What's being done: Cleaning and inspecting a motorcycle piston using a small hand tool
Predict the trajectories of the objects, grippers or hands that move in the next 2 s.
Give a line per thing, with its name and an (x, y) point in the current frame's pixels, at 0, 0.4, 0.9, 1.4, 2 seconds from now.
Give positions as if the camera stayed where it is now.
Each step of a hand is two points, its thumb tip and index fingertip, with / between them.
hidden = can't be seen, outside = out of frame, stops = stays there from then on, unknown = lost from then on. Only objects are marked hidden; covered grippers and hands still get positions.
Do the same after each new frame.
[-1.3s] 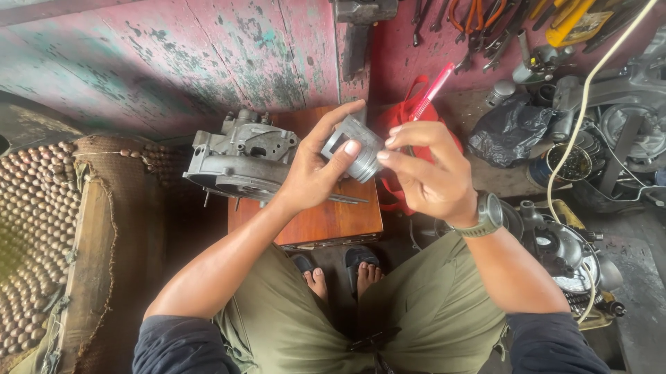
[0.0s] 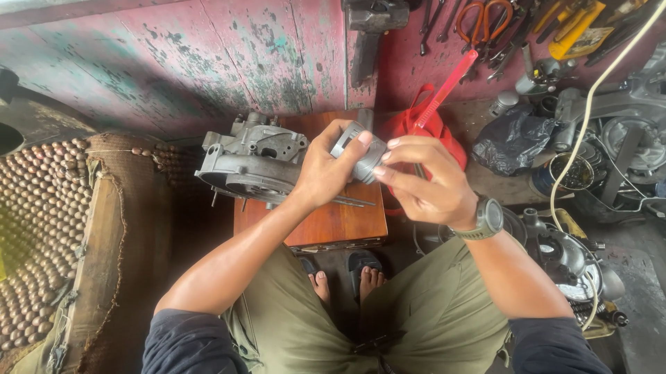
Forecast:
left hand: (365, 138)/(363, 135) (368, 144)/(365, 139) (366, 144)/(364, 135) (372, 146)/(370, 123) (366, 133)/(363, 114)
right hand: (389, 167)/(378, 171) (394, 161)/(386, 161) (394, 162)/(382, 164) (396, 158)/(387, 158) (395, 152)/(384, 151)

